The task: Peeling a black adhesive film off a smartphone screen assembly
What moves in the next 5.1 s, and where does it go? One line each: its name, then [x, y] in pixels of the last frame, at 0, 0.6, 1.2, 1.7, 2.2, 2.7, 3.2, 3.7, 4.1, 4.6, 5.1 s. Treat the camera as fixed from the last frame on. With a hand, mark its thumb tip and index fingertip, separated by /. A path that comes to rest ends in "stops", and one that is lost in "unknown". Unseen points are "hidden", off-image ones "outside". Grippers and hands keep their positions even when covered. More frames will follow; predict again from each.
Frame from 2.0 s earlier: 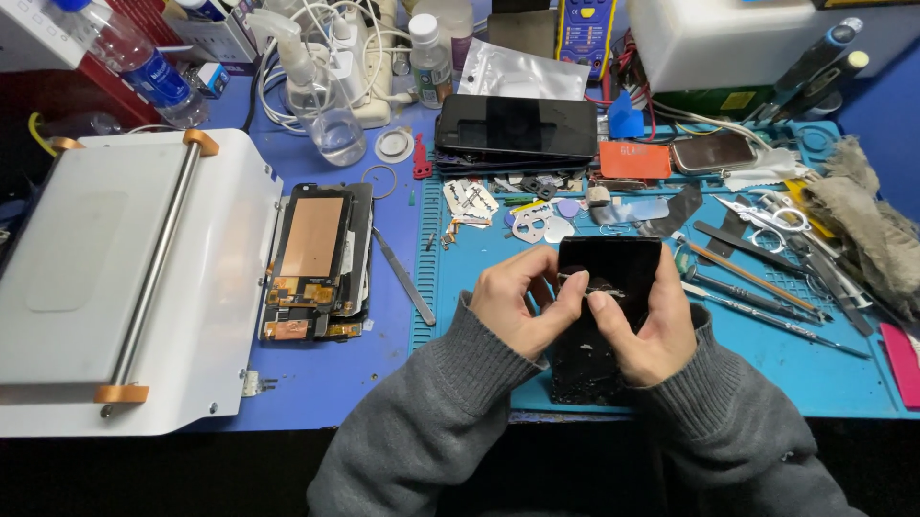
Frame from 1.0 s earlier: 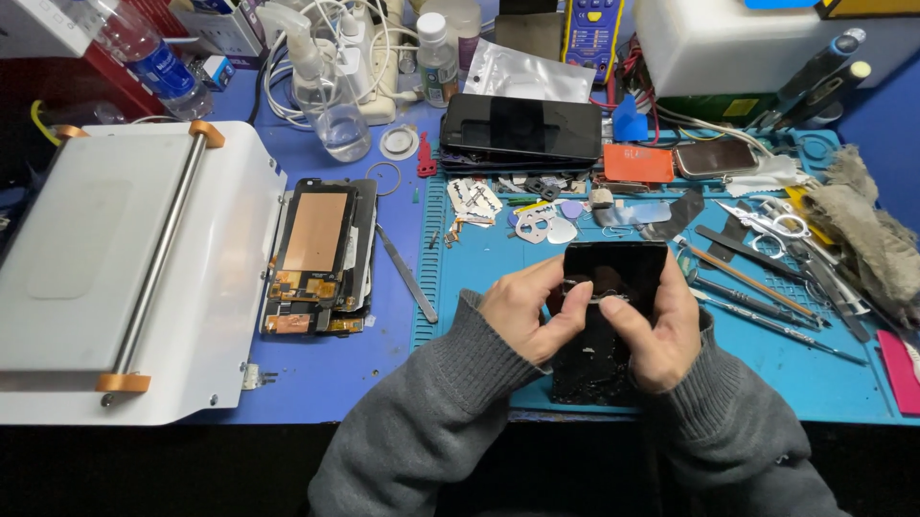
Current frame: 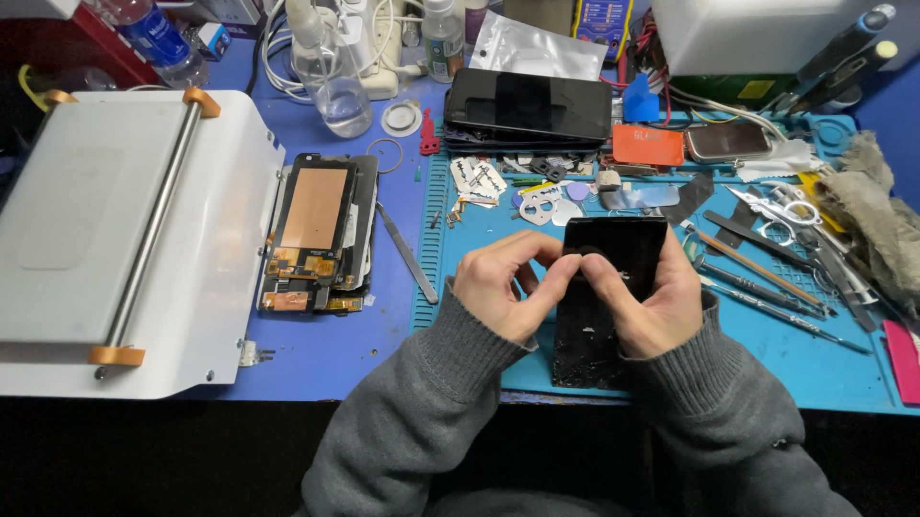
left hand: [576, 254]/[569, 265] [571, 245]/[575, 257] [565, 243]/[577, 255] [572, 265]/[586, 271] [571, 246]/[578, 262] [567, 259]/[588, 251] [574, 257]/[583, 260] [574, 255]/[586, 256] [575, 264]/[588, 259] [571, 255]/[579, 268] [577, 277]/[594, 264]
right hand: [592, 255]/[615, 232] [600, 266]/[628, 231] [588, 255]/[627, 227] [591, 249]/[623, 241] [581, 272]/[621, 234] [584, 249]/[624, 230] [601, 269]/[624, 234] [584, 260]/[625, 227] [602, 264]/[626, 233] [583, 272]/[626, 232] [597, 258]/[623, 229]

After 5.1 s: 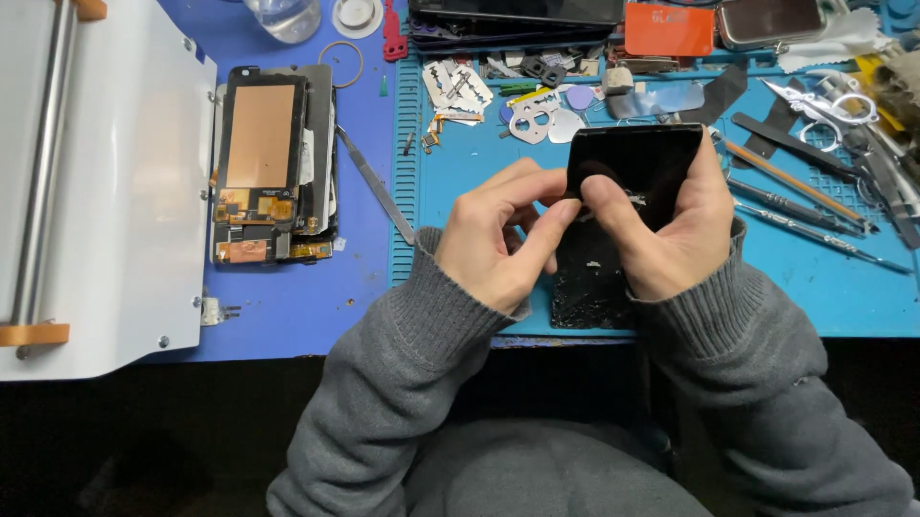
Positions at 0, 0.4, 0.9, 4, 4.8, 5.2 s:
black smartphone screen assembly: [622, 223] [616, 220] [617, 219] [621, 203] [611, 212] [606, 216]
left hand: [573, 204]/[593, 186] [577, 184]/[575, 204] [571, 204]/[589, 184] [578, 185]/[586, 206] [560, 183]/[564, 214] [574, 201]/[584, 207]
right hand: [597, 178]/[630, 138] [585, 197]/[629, 135] [596, 179]/[630, 130] [830, 161]/[782, 43] [622, 188]/[635, 120] [616, 179]/[621, 139]

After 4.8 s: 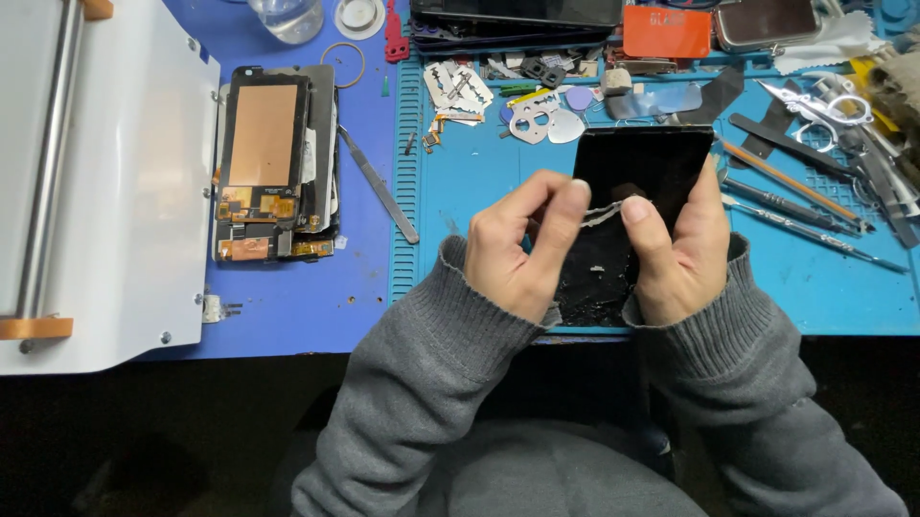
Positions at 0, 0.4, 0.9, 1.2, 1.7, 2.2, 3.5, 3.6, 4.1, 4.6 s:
left hand: [578, 194]/[579, 224] [589, 211]/[598, 216] [622, 193]/[610, 184] [629, 209]/[618, 170] [633, 193]/[625, 152] [623, 181]/[626, 153] [627, 207]/[624, 172] [625, 205]/[632, 165] [636, 206]/[631, 177] [617, 194]/[634, 170]
right hand: [639, 198]/[652, 128] [631, 188]/[637, 147] [637, 195]/[639, 146] [656, 180]/[636, 145] [646, 222]/[649, 124] [650, 197]/[648, 131] [671, 185]/[648, 131] [656, 192]/[640, 137] [635, 228]/[641, 150] [645, 213]/[649, 141]

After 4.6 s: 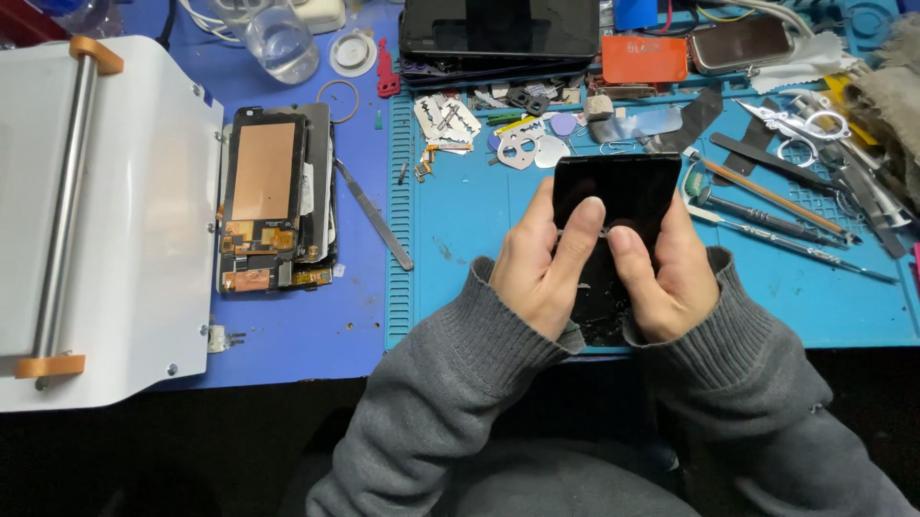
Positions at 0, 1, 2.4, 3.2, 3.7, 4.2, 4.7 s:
left hand: [590, 218]/[606, 194] [594, 228]/[591, 207] [603, 224]/[607, 192] [600, 222]/[602, 184] [597, 238]/[597, 199] [597, 234]/[598, 197] [580, 216]/[595, 200]

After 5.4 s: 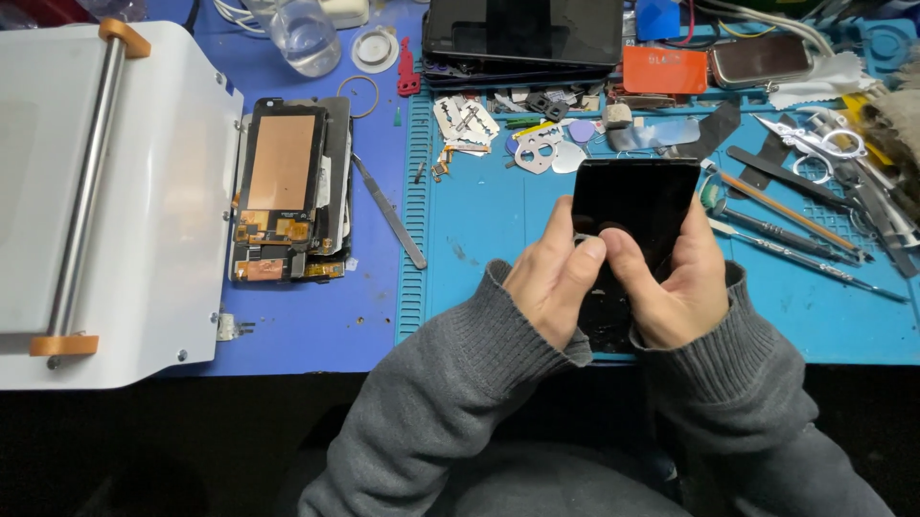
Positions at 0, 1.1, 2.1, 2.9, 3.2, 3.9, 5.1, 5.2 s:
left hand: [596, 241]/[599, 204] [581, 245]/[575, 264] [582, 255]/[570, 258] [582, 257]/[581, 246] [563, 242]/[561, 277] [565, 235]/[573, 243] [572, 236]/[582, 247] [570, 242]/[587, 245]
right hand: [614, 229]/[634, 183] [618, 250]/[647, 185] [619, 239]/[633, 190] [621, 237]/[629, 191] [602, 238]/[629, 186] [596, 231]/[621, 183] [622, 241]/[635, 190] [612, 231]/[634, 192]

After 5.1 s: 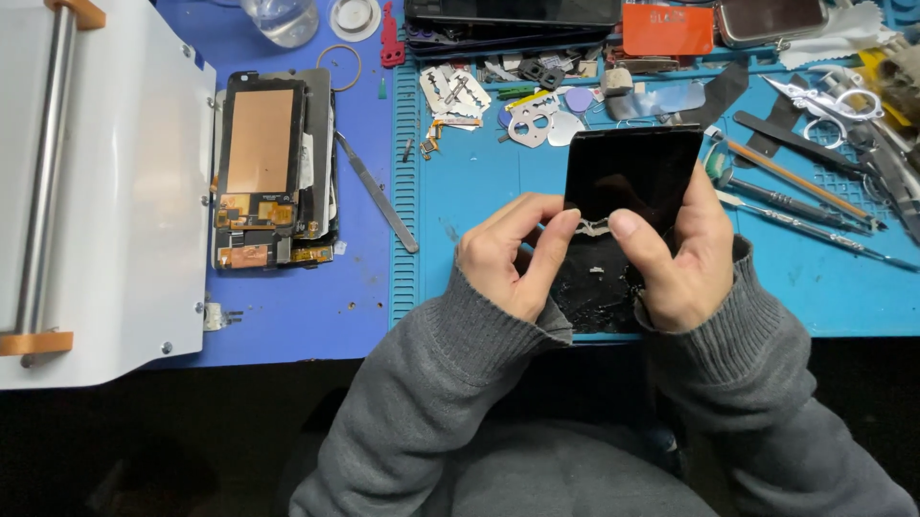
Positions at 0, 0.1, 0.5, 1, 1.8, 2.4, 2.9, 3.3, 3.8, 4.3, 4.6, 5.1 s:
left hand: [570, 209]/[581, 221] [568, 216]/[586, 219] [577, 207]/[567, 239] [567, 223]/[590, 218] [559, 219]/[595, 199] [572, 236]/[597, 203] [574, 217]/[592, 200] [570, 213]/[591, 213] [571, 232]/[591, 213] [582, 213]/[589, 220] [577, 231]/[593, 208] [571, 227]/[588, 199]
right hand: [624, 214]/[639, 157] [613, 203]/[637, 160] [601, 219]/[634, 150] [607, 213]/[636, 155] [601, 212]/[638, 146] [594, 213]/[628, 159] [613, 217]/[642, 156] [589, 212]/[629, 145] [601, 204]/[634, 154] [607, 229]/[651, 143] [613, 210]/[645, 151] [614, 229]/[653, 144]

